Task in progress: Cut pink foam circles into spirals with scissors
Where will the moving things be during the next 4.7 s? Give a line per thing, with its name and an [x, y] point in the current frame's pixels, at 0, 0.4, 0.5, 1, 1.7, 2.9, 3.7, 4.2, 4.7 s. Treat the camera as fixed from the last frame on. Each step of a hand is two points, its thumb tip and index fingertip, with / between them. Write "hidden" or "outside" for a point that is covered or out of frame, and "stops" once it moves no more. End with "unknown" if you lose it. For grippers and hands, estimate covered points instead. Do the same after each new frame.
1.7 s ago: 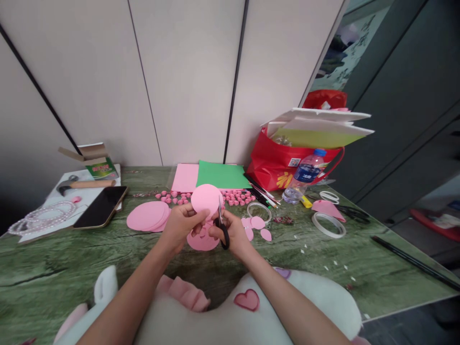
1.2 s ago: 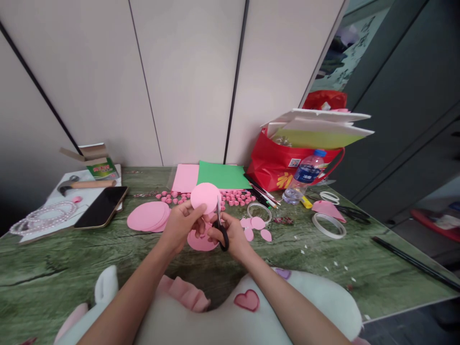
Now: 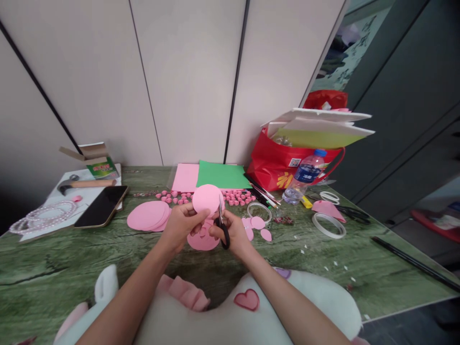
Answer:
pink foam circle: [206, 199] [206, 196] [206, 194] [206, 202] [206, 200] [200, 199] [196, 183] stops
black-handled scissors: [221, 223] [221, 223] [221, 223] [220, 225] [222, 223] [215, 227] [209, 204] [208, 203] [211, 206]
left hand: [210, 212]/[203, 218] [208, 209]/[203, 216] [207, 207]/[204, 213] [210, 212]/[204, 220] [210, 211]/[203, 220] [205, 207]/[203, 212] [200, 191]/[197, 198] stops
right hand: [207, 232]/[214, 221] [207, 231]/[214, 223] [206, 232]/[214, 224] [205, 236]/[213, 218] [207, 233]/[215, 220] [202, 234]/[210, 225] [196, 208]/[201, 201] [195, 207]/[201, 202] [199, 208]/[204, 207]

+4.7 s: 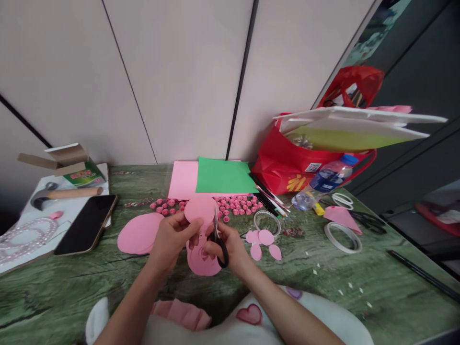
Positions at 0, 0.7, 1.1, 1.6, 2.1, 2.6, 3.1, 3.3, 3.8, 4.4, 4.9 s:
left hand: [202, 222]/[199, 228] [210, 230]/[207, 235] [209, 228]/[206, 234] [206, 225]/[204, 233] [210, 229]/[207, 234] [207, 226]/[203, 232] [201, 221]/[199, 228] [205, 225]/[203, 232] [207, 227]/[203, 235] [204, 228]/[200, 232] [200, 222]/[197, 228]
right hand: [202, 246]/[208, 237] [198, 259]/[208, 239] [200, 256]/[206, 242] [199, 257]/[204, 246] [201, 257]/[207, 240] [201, 254]/[208, 242] [198, 259]/[204, 247] [198, 259]/[205, 245] [202, 256]/[206, 242] [200, 255]/[207, 243] [199, 256]/[206, 246]

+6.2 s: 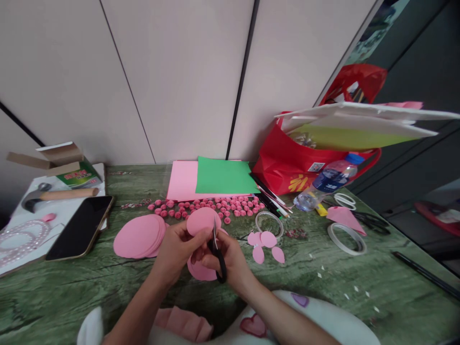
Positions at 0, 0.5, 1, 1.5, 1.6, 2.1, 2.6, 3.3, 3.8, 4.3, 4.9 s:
left hand: [211, 230]/[207, 238] [209, 231]/[204, 238] [203, 225]/[201, 233] [211, 233]/[205, 242] [211, 233]/[206, 241] [209, 231]/[206, 239] [204, 231]/[200, 237] [202, 225]/[202, 242] [211, 234]/[203, 251] [210, 235]/[205, 247] [203, 227]/[197, 244]

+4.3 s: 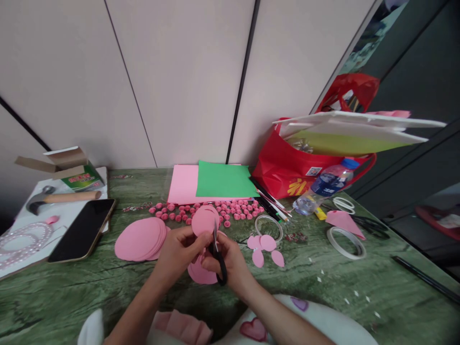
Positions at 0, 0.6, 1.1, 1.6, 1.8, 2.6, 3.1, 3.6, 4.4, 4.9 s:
left hand: [210, 237]/[206, 248] [204, 229]/[198, 245] [206, 228]/[199, 244] [210, 235]/[202, 250] [210, 235]/[204, 249] [206, 230]/[201, 244] [201, 228]/[196, 242] [202, 227]/[198, 244] [211, 235]/[204, 254] [209, 233]/[203, 250]
right hand: [200, 270]/[206, 249] [200, 263]/[207, 253] [197, 270]/[204, 257] [201, 268]/[206, 249] [200, 269]/[207, 251] [200, 261]/[207, 251] [200, 264]/[206, 253] [201, 260]/[206, 253] [202, 272]/[209, 249] [202, 269]/[207, 248]

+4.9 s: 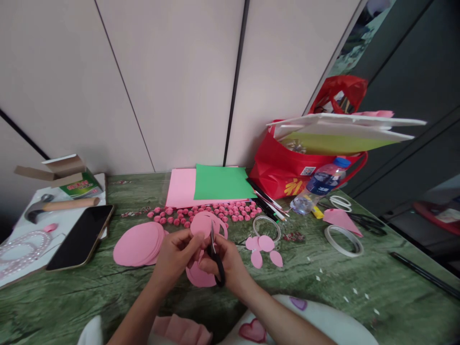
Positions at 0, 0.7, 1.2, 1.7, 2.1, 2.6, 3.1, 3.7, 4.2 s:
pink foam circle: [203, 227] [203, 225] [199, 223] [198, 228] [200, 231] [199, 234] [192, 254] [199, 264] [199, 263]
black-handled scissors: [213, 255] [214, 255] [212, 256] [210, 259] [212, 259] [211, 259] [213, 263] [237, 270] [237, 265]
left hand: [205, 235]/[199, 253] [199, 231]/[194, 249] [192, 227]/[191, 245] [202, 232]/[195, 250] [204, 238]/[193, 257] [201, 239]/[186, 258] [191, 255]/[176, 271] [191, 283]/[182, 293] [192, 281]/[184, 294]
right hand: [198, 271]/[204, 250] [196, 270]/[204, 253] [196, 270]/[203, 257] [194, 274]/[202, 259] [195, 277]/[202, 252] [196, 278]/[202, 259] [197, 277]/[205, 271] [219, 285]/[225, 257] [219, 278]/[224, 258]

